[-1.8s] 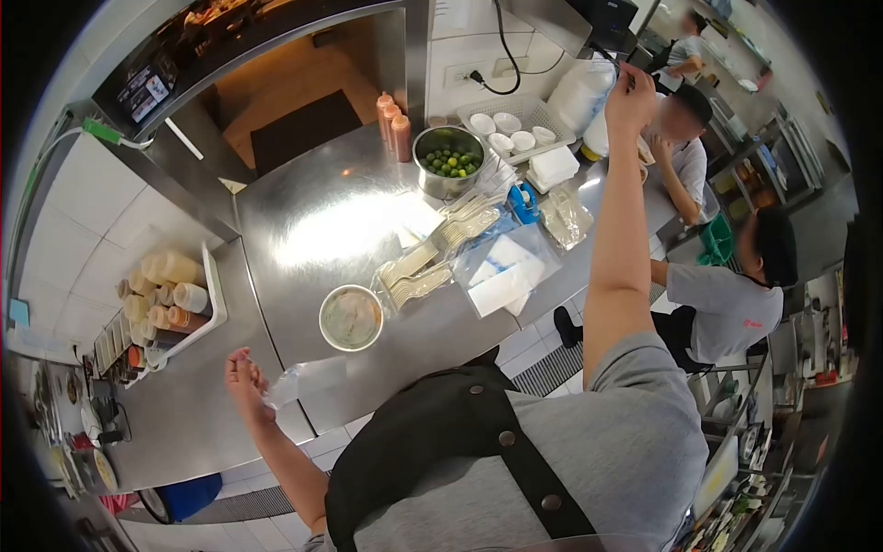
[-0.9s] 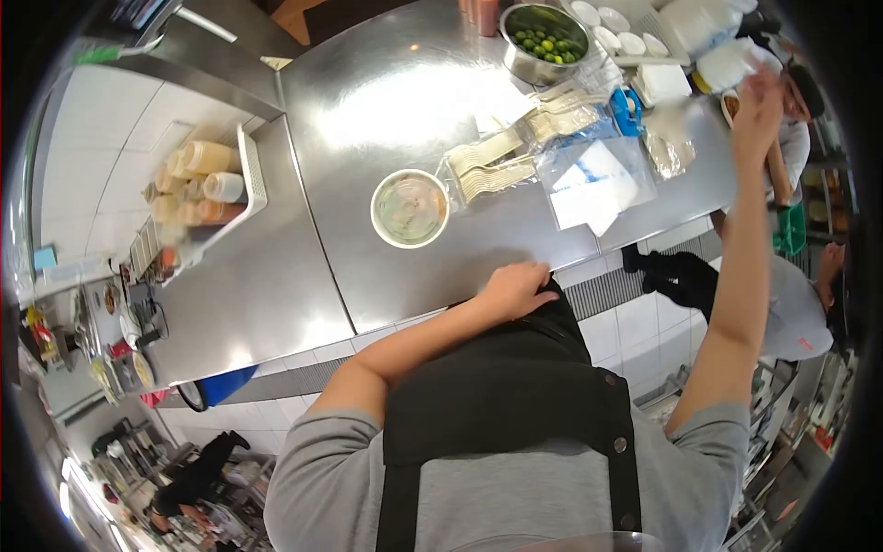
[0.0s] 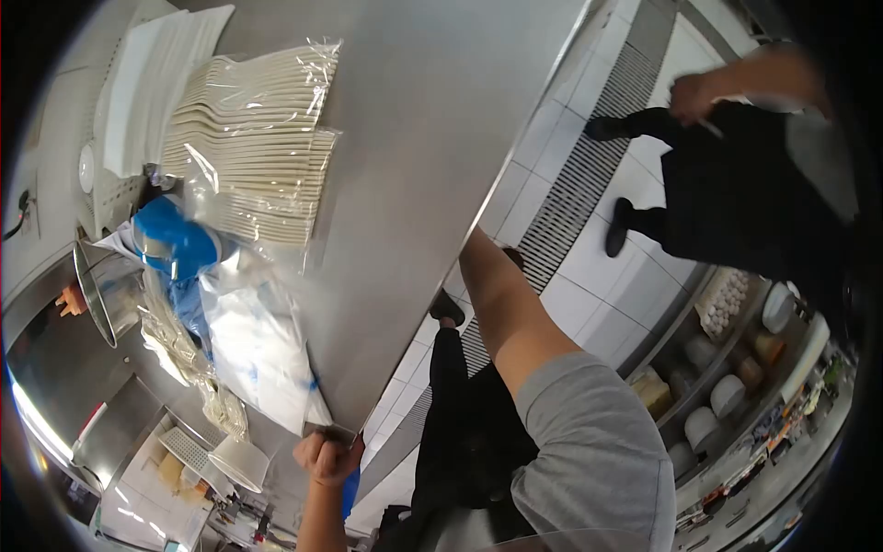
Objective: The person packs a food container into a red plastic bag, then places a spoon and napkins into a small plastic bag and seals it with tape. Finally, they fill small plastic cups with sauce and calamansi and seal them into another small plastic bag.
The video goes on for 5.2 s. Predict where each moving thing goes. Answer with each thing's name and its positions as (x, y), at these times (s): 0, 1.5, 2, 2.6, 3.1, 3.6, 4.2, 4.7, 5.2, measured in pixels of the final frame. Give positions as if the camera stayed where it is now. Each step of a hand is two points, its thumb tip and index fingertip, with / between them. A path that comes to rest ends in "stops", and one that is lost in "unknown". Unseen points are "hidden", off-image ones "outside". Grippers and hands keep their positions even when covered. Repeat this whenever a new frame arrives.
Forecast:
red plastic bag: hidden (493, 180) (480, 204) (544, 240) (289, 551) (205, 507) (198, 545) (184, 520) (156, 514)
small clear plastic bag: (335, 436) (338, 436) (336, 432) (329, 434) hidden hidden outside (247, 536) hidden
left hand: (353, 430)/(339, 454) (354, 432)/(341, 454) (355, 431)/(338, 455) (354, 447)/(332, 460) (315, 534)/(303, 528) (178, 509)/(171, 486) outside (215, 529)/(219, 526) (178, 523)/(181, 520)
right hand: (450, 178)/(438, 190) (453, 171)/(462, 169) (477, 194)/(484, 190) (502, 315)/(513, 295) outside (239, 495)/(212, 474) (163, 334)/(162, 323) (169, 513)/(176, 509) (139, 513)/(138, 513)

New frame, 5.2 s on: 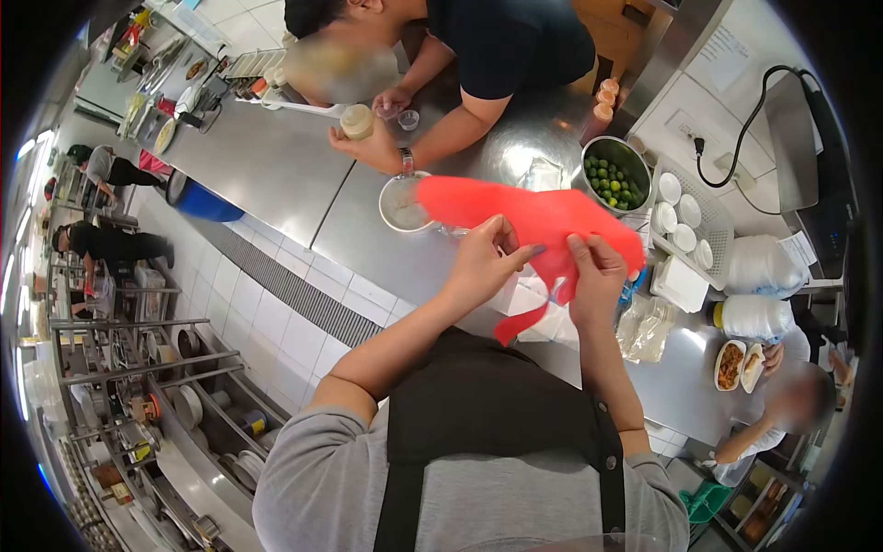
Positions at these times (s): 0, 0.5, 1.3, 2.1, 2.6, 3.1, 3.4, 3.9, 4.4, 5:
red plastic bag: (538, 224) (534, 264) (499, 256) (435, 282) (406, 286) (426, 283) (409, 270) (444, 264) (466, 273) (442, 267)
round white lidded food container: (406, 201) (406, 201) (406, 201) (406, 201) (414, 200) (373, 206) (409, 268) (437, 275) (442, 267) (420, 257)
left hand: (535, 256)/(518, 242) (508, 224)/(507, 227) (489, 232)/(477, 199) (382, 277)/(390, 265) (354, 299)/(356, 273) (369, 292)/(377, 259) (384, 281)/(386, 240) (387, 261)/(394, 215) (410, 282)/(420, 231) (379, 242)/(397, 197)
right hand: (571, 238)/(574, 238) (544, 244)/(541, 246) (530, 267)/(528, 236) (484, 320)/(491, 287) (440, 208)/(446, 210) (409, 212)/(401, 211) (439, 256)/(430, 252) (469, 269)/(472, 272) (474, 266)/(471, 268) (499, 294)/(498, 273)

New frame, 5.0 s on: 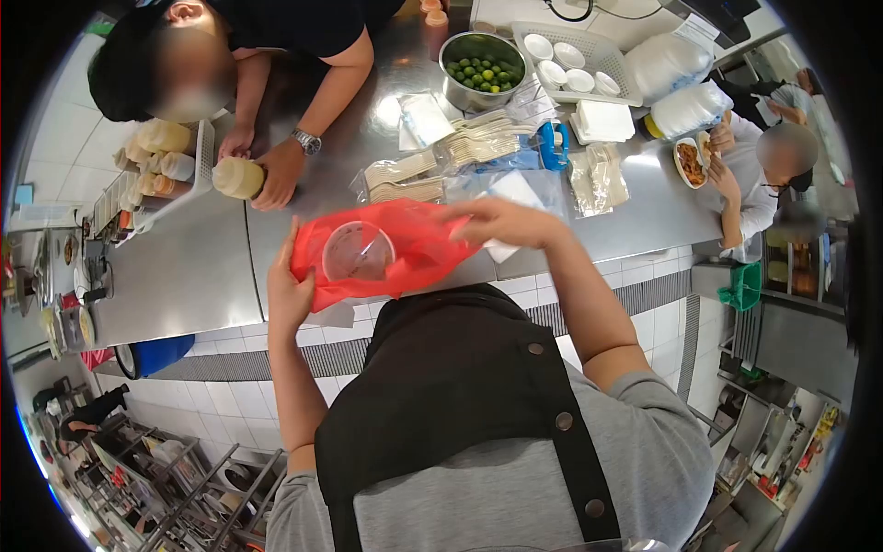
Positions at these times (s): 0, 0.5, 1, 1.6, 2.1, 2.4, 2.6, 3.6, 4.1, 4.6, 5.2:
red plastic bag: (384, 250) (373, 248) (375, 255) (374, 256) (364, 257) (331, 269) (311, 267) (265, 221) (260, 237) (258, 250) (260, 244)
round white lidded food container: (359, 255) (360, 257) (351, 261) (333, 268) (322, 273) (313, 273) (309, 267) hidden hidden hidden hidden
small clear plastic bag: (331, 316) (302, 319) (318, 336) (307, 337) (297, 338) (291, 339) (277, 310) hidden hidden hidden hidden
wrapped napkin and cutlery packet: (425, 119) (425, 119) (425, 113) (400, 155) (349, 254) (320, 264) (309, 261) (255, 249) (233, 244) hidden hidden
white paper receipt: hidden hidden hidden hidden hidden hidden hidden (720, 41) (198, 218) (269, 262) (259, 220)
left hand: (313, 271)/(298, 218) (300, 259)/(294, 242) (313, 282)/(291, 257) (301, 267)/(286, 254) (277, 266)/(271, 255) (249, 296)/(241, 274) (214, 278)/(207, 259) (207, 254)/(199, 247) (219, 266)/(193, 257) (246, 307)/(210, 293) (247, 297)/(210, 281)
right hand: (453, 236)/(438, 218) (489, 179)/(494, 174) (442, 121)/(435, 107) (433, 132)/(422, 135) (364, 254)/(364, 237) (380, 261)/(373, 230) (404, 260)/(391, 236) (726, 39)/(718, 30) (241, 187)/(217, 179) (268, 258)/(270, 254) (274, 261)/(263, 260)

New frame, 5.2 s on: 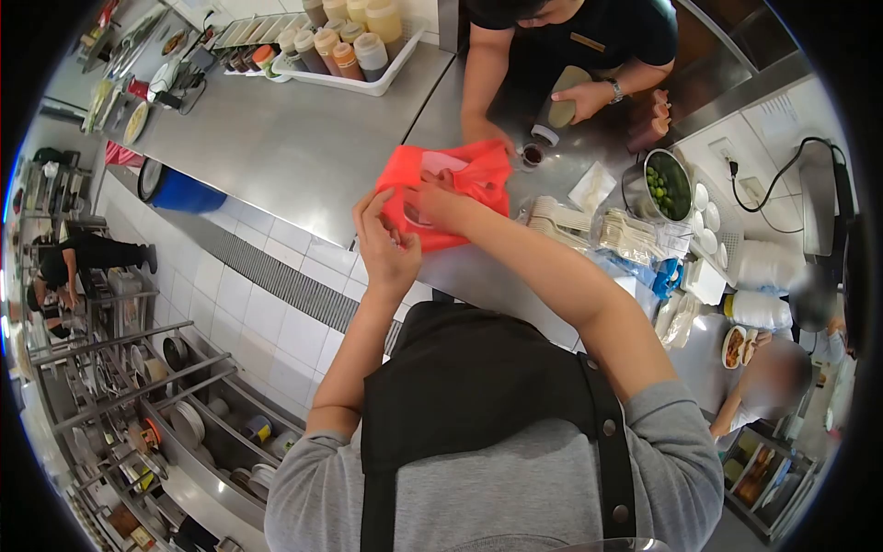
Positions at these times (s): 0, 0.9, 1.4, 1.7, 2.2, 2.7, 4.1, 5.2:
red plastic bag: (444, 193) (424, 146) (439, 90) stops
small clear plastic bag: hidden (454, 228) (462, 228) (362, 201) (273, 173) (263, 163) (342, 195) (344, 191)
left hand: (404, 231)/(390, 190) (408, 163)/(427, 166) (408, 163)/(416, 170) (312, 154)/(316, 159) (250, 156)/(248, 156) (253, 155)/(250, 156) (337, 149)/(336, 149) (334, 145)/(332, 146)
right hand: (425, 212)/(413, 203) (584, 315)/(581, 293) (570, 313)/(566, 294) (371, 194)/(361, 173) (253, 22)/(255, 20) (285, 30)/(289, 30) (578, 153)/(582, 152) (545, 154)/(542, 148)

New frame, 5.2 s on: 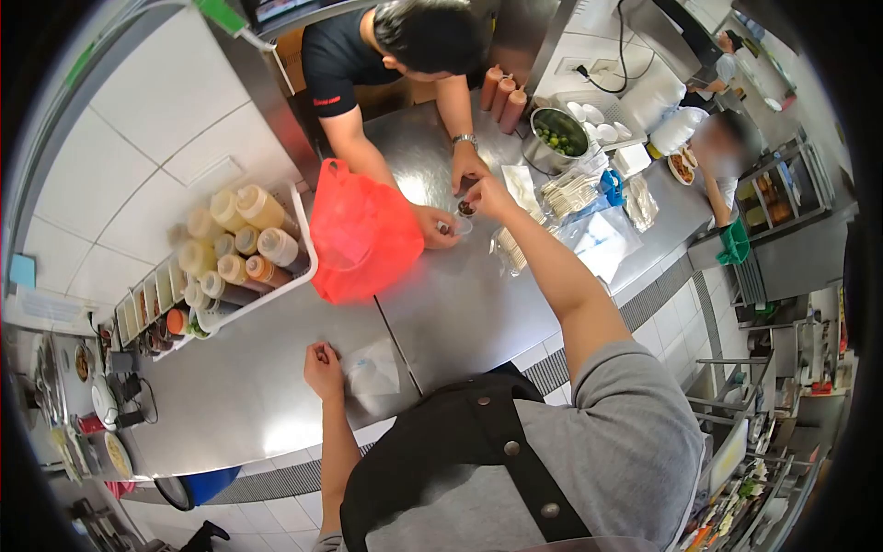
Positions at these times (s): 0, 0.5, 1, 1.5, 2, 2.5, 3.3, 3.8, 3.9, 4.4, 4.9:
small clear plastic bag: (373, 370) (445, 337) (521, 326) (561, 295) (582, 252) (595, 255) (520, 307) stops
left hand: (327, 346)/(326, 348) (407, 335)/(401, 333) (491, 309)/(479, 303) (528, 271)/(518, 263) (540, 226)/(528, 220) (560, 254)/(558, 251) (499, 318)/(497, 322) unknown
right hand: (475, 201)/(469, 199) (567, 161)/(567, 149) (572, 186)/(572, 185) (579, 184)/(577, 182) (594, 253)/(576, 238) (609, 220)/(607, 219) (534, 129)/(532, 122) (544, 134)/(537, 124) (546, 132)/(537, 119) (543, 129)/(543, 128) (548, 108)/(547, 106)

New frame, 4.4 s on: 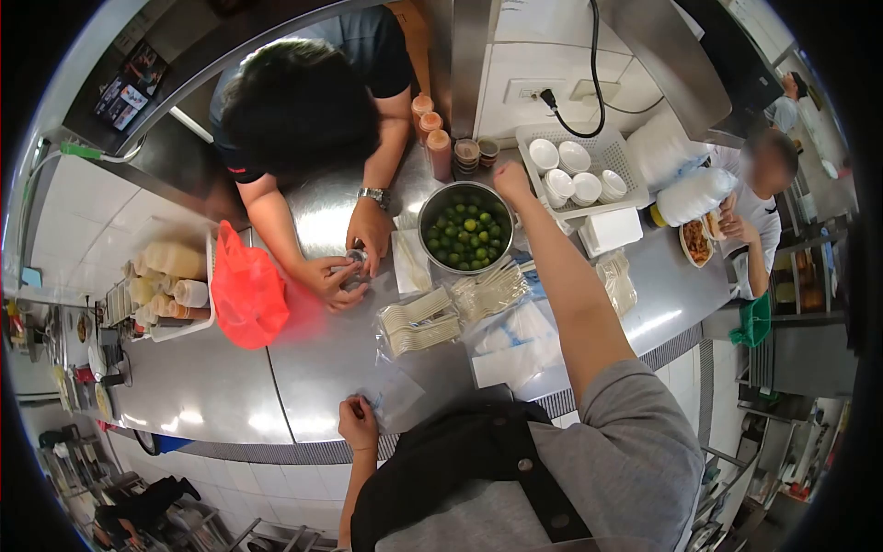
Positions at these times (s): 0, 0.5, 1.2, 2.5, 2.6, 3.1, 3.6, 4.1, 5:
small lidded sauce cup: (487, 149) (487, 149) (507, 142) (464, 151) (463, 151) (490, 142) (467, 156) stops
right hand: (495, 174)/(497, 172) (492, 151)/(493, 148) (525, 159)/(529, 147) (475, 161)/(473, 156) (476, 159)/(475, 154) (502, 149)/(504, 147) (479, 163)/(478, 160) (499, 175)/(497, 176) (525, 168)/(519, 158)

